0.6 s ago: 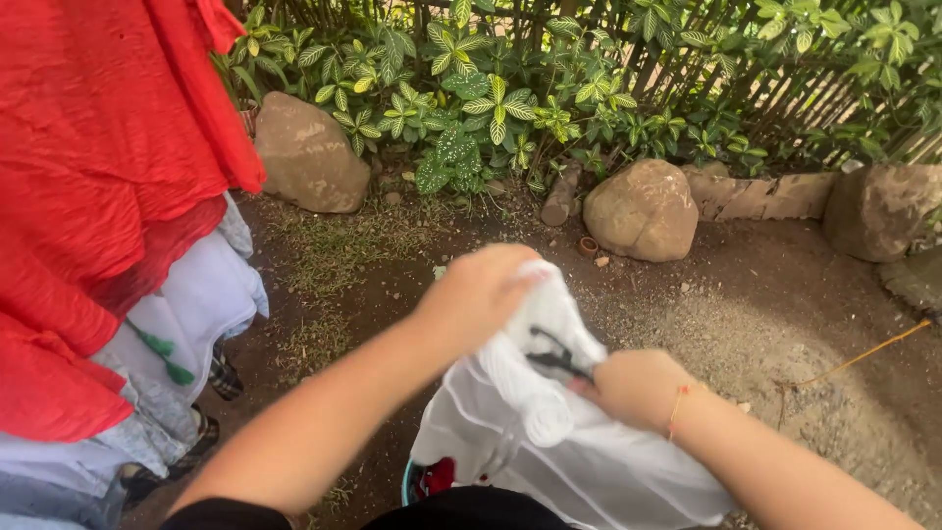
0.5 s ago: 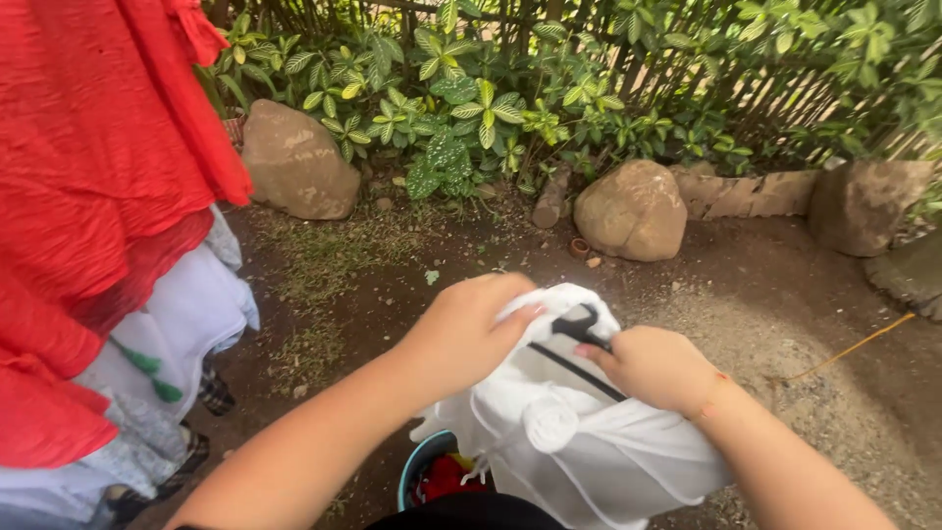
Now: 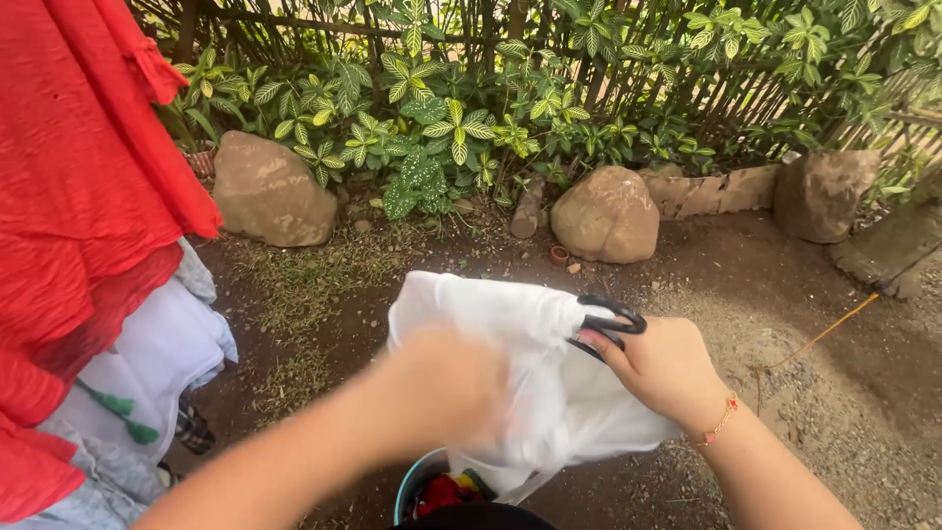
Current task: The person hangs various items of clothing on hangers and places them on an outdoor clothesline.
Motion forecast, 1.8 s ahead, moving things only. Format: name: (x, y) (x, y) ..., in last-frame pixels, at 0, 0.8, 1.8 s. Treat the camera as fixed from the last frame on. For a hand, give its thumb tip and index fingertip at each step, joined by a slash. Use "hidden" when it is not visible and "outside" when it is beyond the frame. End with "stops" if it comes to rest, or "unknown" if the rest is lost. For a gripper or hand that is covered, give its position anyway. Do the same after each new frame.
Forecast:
white garment with fabric rose: (523, 375) (458, 349) (446, 306)
black plastic hanger: (593, 333) (526, 269) (476, 203)
left hand: (500, 400)/(478, 389) (429, 271)/(410, 260) (390, 239)/(365, 226)
right hand: (583, 340)/(588, 328) (603, 307)/(635, 258) (524, 255)/(526, 194)

